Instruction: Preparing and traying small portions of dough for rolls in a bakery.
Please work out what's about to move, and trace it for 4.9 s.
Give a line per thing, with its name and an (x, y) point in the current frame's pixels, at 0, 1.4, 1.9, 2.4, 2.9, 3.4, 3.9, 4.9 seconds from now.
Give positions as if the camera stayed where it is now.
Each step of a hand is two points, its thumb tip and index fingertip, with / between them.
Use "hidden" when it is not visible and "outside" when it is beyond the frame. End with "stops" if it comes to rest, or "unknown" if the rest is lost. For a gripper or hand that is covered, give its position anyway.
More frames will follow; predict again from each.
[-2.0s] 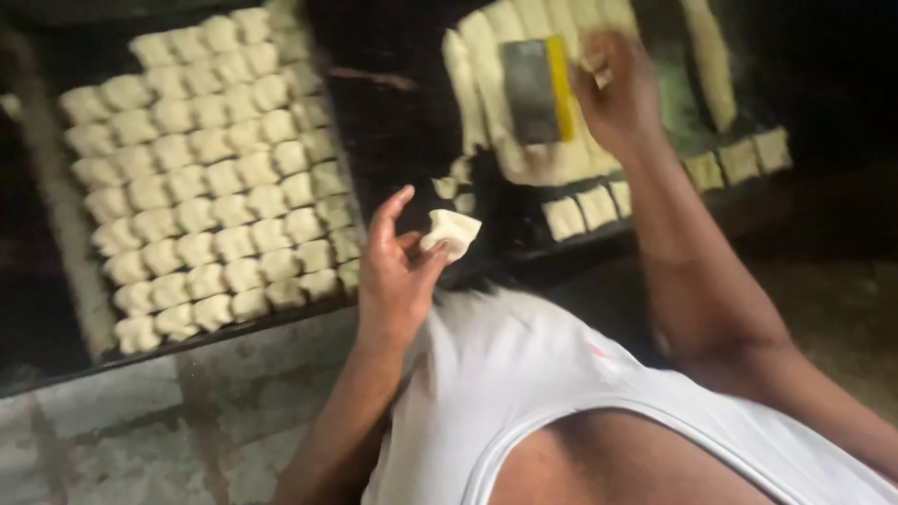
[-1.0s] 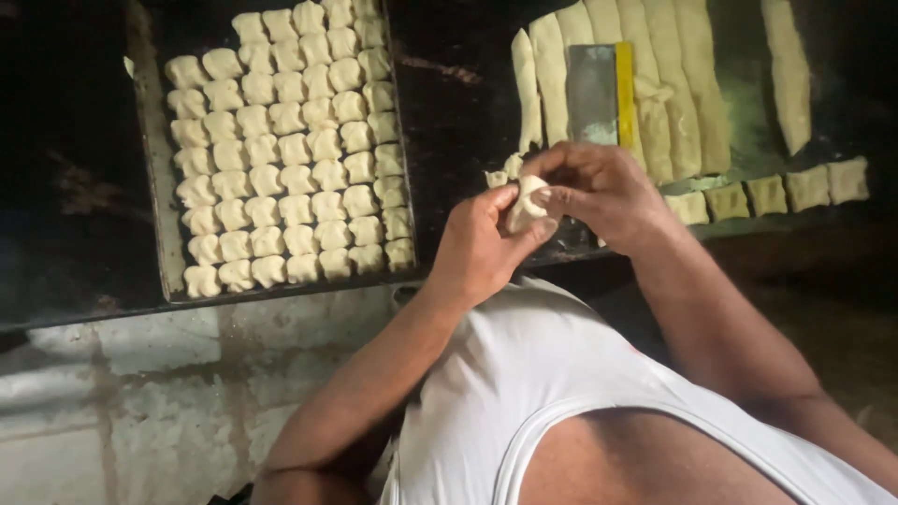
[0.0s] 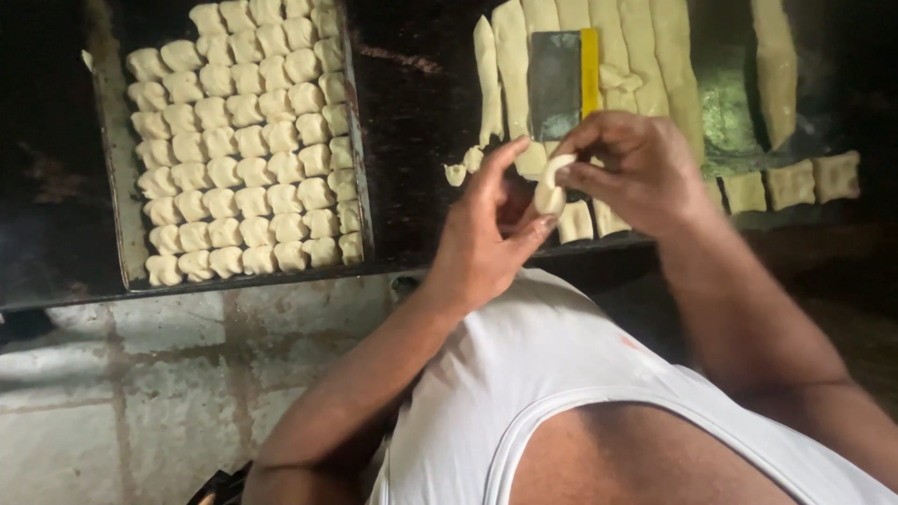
small dough portion: (553, 185) (488, 208) (407, 139) (329, 73) (248, 4) outside hidden hidden
small dough portion: (575, 222) (575, 222) (575, 222) (575, 222) (575, 222) (575, 222) (575, 222) (399, 196)
left hand: (551, 218)/(536, 176) (336, 244)/(311, 206) (242, 299)/(222, 276) (203, 302)/(188, 287) (213, 307)/(201, 295) (220, 302)/(210, 292) (246, 273)/(234, 261) (417, 208)/(405, 178)
right hand: (563, 178)/(564, 164) (489, 226)/(479, 186) unknown

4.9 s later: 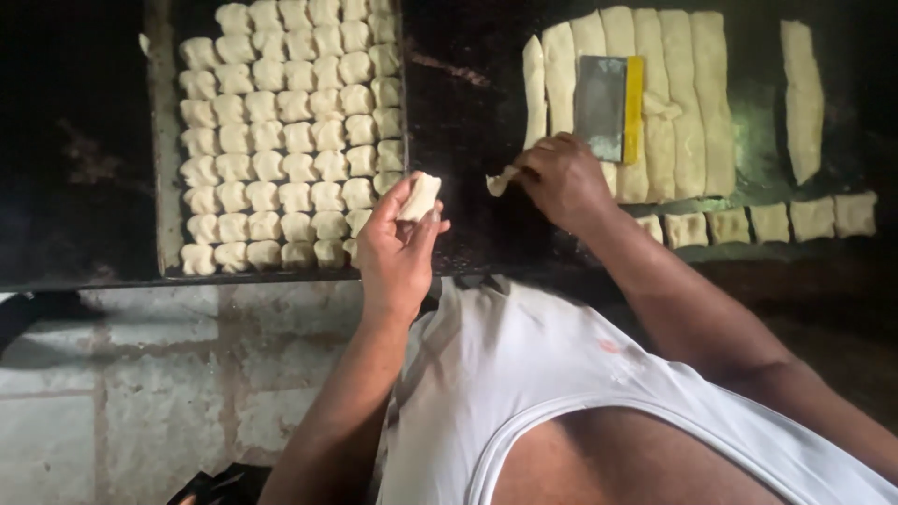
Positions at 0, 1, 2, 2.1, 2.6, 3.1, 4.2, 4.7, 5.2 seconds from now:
small dough portion: (418, 196) (506, 201) (511, 197) (497, 186) (493, 165) (526, 175) (553, 249) hidden hidden
left hand: (434, 209)/(425, 179) (501, 202)/(503, 186) (512, 221)/(514, 183) (505, 206)/(501, 175) (500, 172)/(489, 149) (531, 192)/(536, 167) (323, 236)/(301, 199) (196, 248)/(170, 223) (172, 239)/(155, 220)
right hand: (519, 181)/(520, 162) (527, 229)/(532, 212) (525, 257)/(530, 208) (527, 241)/(529, 200) (515, 198)/(515, 186) (551, 216)/(545, 188) (526, 253)/(516, 227) unknown

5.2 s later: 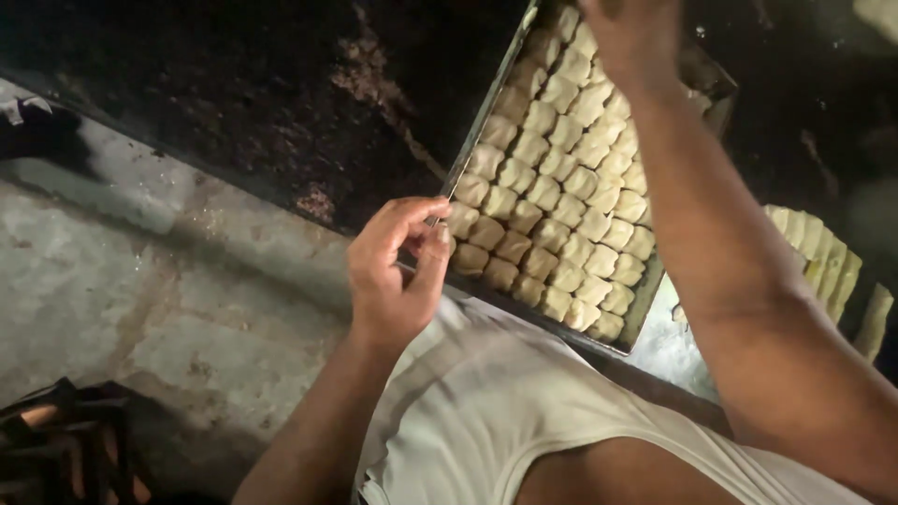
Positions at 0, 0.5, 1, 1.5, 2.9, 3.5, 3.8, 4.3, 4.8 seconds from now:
small dough portion: hidden hidden (738, 382) (676, 323) (747, 344) (775, 368) (780, 376) (729, 343) (682, 286)
left hand: (439, 229)/(442, 203) (529, 244)/(533, 221) (679, 317)/(687, 299) (655, 326)/(655, 303) (725, 355)/(722, 345) (752, 352)/(750, 345) (746, 376)/(743, 357) (712, 350)/(710, 325) (666, 285)/(662, 260)
right hand: (576, 12)/outside (796, 166)/(800, 155) (739, 379)/(747, 369) (742, 311)/(749, 298) (727, 333)/(721, 317) (745, 347)/(749, 349) (751, 355)/(749, 343) (722, 361)/(735, 358) (644, 327)/(659, 308)

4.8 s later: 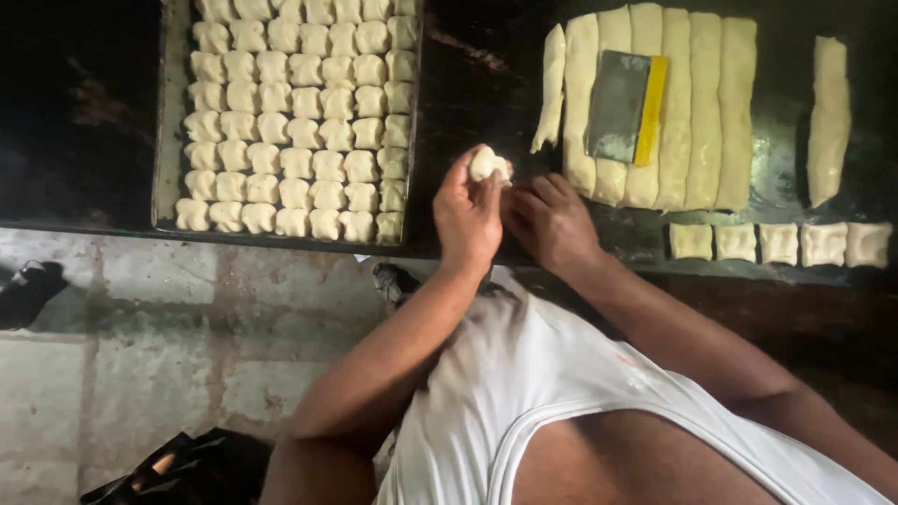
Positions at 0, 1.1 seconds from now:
small dough portion: (488, 166) (530, 201)
left hand: (497, 172)/(488, 151) (533, 207)/(540, 188)
right hand: (508, 221)/(510, 196) (552, 213)/(555, 202)

